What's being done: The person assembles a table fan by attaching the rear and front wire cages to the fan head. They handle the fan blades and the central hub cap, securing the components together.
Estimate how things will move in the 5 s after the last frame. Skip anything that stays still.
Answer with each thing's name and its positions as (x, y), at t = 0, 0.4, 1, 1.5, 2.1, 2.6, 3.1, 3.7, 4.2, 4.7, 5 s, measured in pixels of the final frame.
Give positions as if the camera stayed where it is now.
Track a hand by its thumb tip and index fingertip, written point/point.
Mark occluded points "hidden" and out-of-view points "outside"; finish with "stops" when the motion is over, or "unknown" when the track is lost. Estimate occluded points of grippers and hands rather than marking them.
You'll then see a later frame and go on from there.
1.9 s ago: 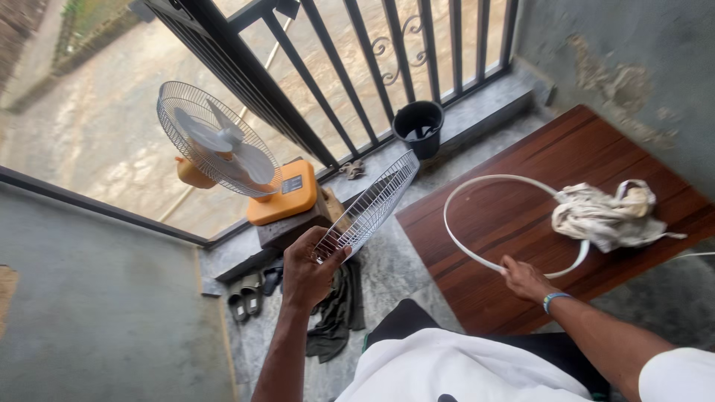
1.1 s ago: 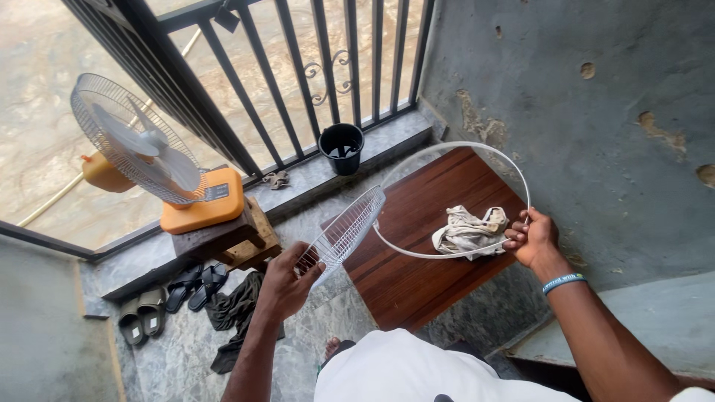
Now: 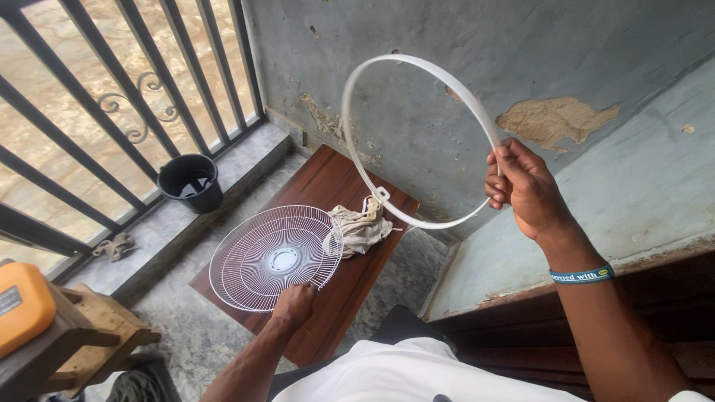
white plastic fan rim ring: (422, 142) (397, 108) (367, 121) (301, 150) (58, 251) (39, 305) outside (14, 364) outside outside outside
white wire front fan cage: (278, 258) (296, 258) (295, 252) stops
left hand: (306, 302)/(311, 294) (316, 298)/(321, 296) (319, 291)/(320, 294) (294, 275)/(291, 274) outside/(3, 266) outside outside outside outside outside outside
right hand: (500, 149)/(491, 167) (477, 138)/(468, 154) (460, 145)/(450, 160) (397, 167)/(390, 183) (222, 301)/(211, 294) (200, 314)/(204, 292) (61, 185)/(76, 135) (112, 201)/(100, 197) (45, 200)/(16, 195) (63, 183)/(49, 169) (64, 154)/(64, 147)

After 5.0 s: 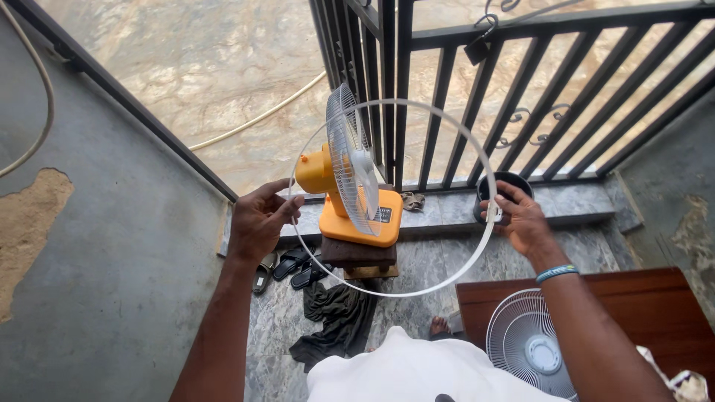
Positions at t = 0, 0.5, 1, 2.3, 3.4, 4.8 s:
white plastic fan rim ring: (392, 198) (452, 184) (565, 117) (357, 105) (366, 105) (367, 105)
left hand: (300, 200)/(294, 182) (382, 140)/(363, 121) (365, 125)/(343, 83) (323, 91)/(316, 98) (337, 124)/(319, 116) (345, 116)/(330, 113)
right hand: (499, 196)/(496, 185) (500, 178)/(492, 170) (497, 175)/(492, 173) (411, 131)/(406, 128) (364, 69)/(354, 56) (336, 57)/(327, 60)

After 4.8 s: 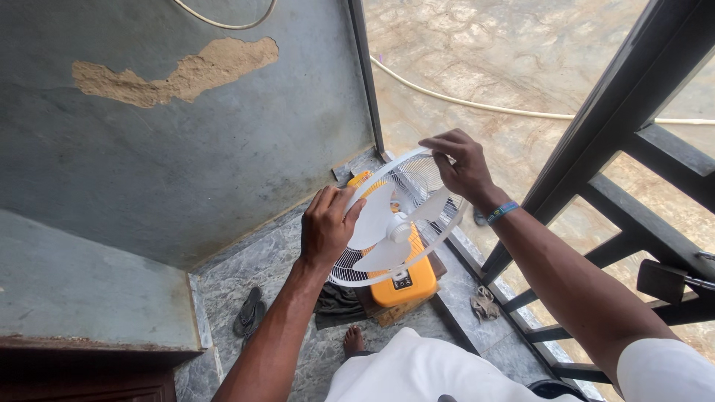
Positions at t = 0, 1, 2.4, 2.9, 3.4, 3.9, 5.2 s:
white plastic fan rim ring: (398, 216) (392, 215) (400, 203) (389, 205) (391, 198) (400, 195) (406, 196)
left hand: (362, 204)/(352, 189) (334, 234)/(325, 210) (342, 261)/(335, 258) (347, 272)/(339, 267) (360, 270)/(356, 265) (371, 265)/(359, 255) (381, 269)/(374, 261)
right hand: (433, 150)/(421, 145) (448, 155)/(431, 143) (472, 181)/(468, 177) (455, 200)/(450, 191) (447, 212)/(443, 208) (446, 218)/(444, 210) (424, 242)/(422, 241)

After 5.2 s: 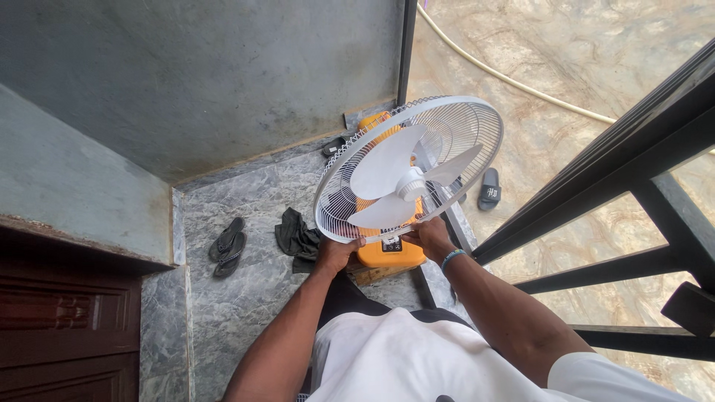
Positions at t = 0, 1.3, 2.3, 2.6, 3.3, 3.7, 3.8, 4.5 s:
left hand: (362, 241)/(357, 231) (347, 231)/(344, 217) (346, 233)/(347, 222) (346, 233)/(344, 222) (324, 198)/(318, 160) (325, 175)/(323, 153) (325, 174)/(323, 151) (387, 117)/(373, 104)
right hand: (414, 224)/(412, 221) (416, 225)/(417, 217) (413, 218)/(416, 211) (411, 214)/(417, 208) (409, 211)/(417, 208) stops

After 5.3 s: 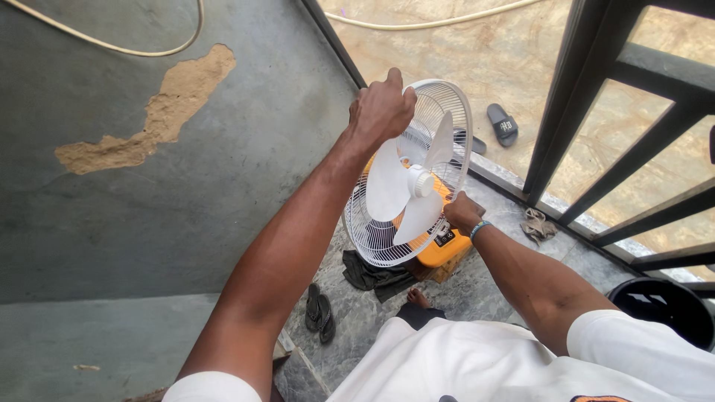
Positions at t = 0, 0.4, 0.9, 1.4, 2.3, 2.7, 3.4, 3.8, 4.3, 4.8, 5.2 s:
white plastic fan rim ring: (409, 172) (407, 176) (407, 174) (407, 182) (408, 190) (409, 190) (404, 191) (407, 194) (405, 188) (407, 187) (412, 185)
left hand: (412, 89)/(395, 87) (426, 89)/(427, 86) (434, 83)/(421, 86) (410, 103)/(409, 102) (445, 118)/(445, 102) (445, 105)/(442, 104) (439, 97)/(435, 104) (400, 131)/(385, 122) (373, 153)/(364, 149) (371, 153)/(362, 145) (377, 152)/(365, 143)
right hand: (444, 206)/(452, 200) (443, 208)/(453, 198) (444, 207)/(450, 198) (441, 209)/(458, 195) (449, 219)/(456, 201) (447, 219)/(448, 210) (443, 209)/(454, 191) (446, 210)/(457, 190) (454, 202)/(452, 199) (448, 222)/(443, 218) (436, 236)/(431, 227)

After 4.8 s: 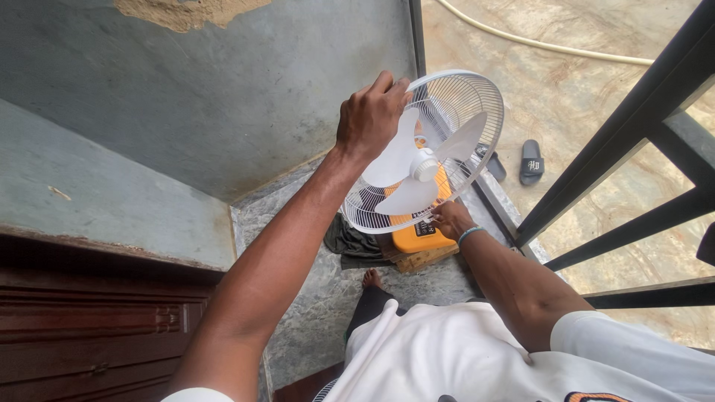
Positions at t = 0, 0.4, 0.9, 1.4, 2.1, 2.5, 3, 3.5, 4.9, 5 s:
left hand: (411, 98)/(406, 86) (417, 98)/(409, 86) (390, 129)/(387, 105) (373, 159)/(368, 133) (359, 179)/(349, 159) (374, 156)/(362, 143) (405, 107)/(405, 83) (446, 70)/(429, 69) (487, 59)/(477, 49) (488, 59)/(479, 55)
right hand: (440, 204)/(436, 199) (424, 211)/(423, 202) (431, 212)/(434, 205) (429, 211)/(436, 203) (427, 205)/(426, 199) (426, 205)/(426, 199) (432, 198)/(430, 193) (431, 199)/(432, 192) (429, 195)/(433, 188) (430, 195)/(439, 185)

